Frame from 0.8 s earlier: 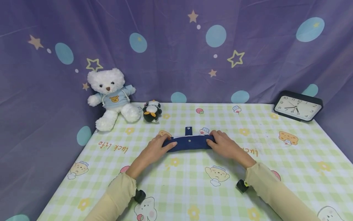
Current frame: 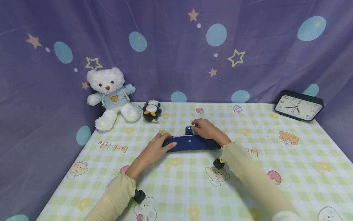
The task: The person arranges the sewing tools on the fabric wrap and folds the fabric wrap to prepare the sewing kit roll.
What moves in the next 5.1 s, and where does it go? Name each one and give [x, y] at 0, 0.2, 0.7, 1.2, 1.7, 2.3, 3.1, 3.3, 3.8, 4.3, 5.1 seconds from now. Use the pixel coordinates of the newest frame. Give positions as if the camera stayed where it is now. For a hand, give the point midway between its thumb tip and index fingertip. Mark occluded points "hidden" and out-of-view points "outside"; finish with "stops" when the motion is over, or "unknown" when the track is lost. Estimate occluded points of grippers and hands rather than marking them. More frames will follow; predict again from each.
left hand: [170, 140] [170, 140] [171, 141] [171, 141] [181, 144] stops
right hand: [187, 126] [185, 125] [183, 132] [184, 136] [184, 135] [185, 140] [185, 143] stops

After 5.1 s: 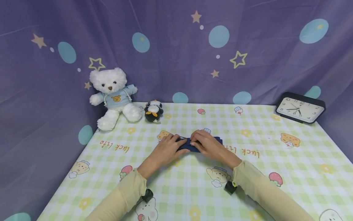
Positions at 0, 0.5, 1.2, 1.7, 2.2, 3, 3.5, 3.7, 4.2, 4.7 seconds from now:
left hand: [184, 145] [184, 145] [184, 146] [183, 145] [166, 136] [163, 142] [163, 140] stops
right hand: [187, 144] [188, 148] [188, 149] [188, 145] [206, 136] [215, 144] stops

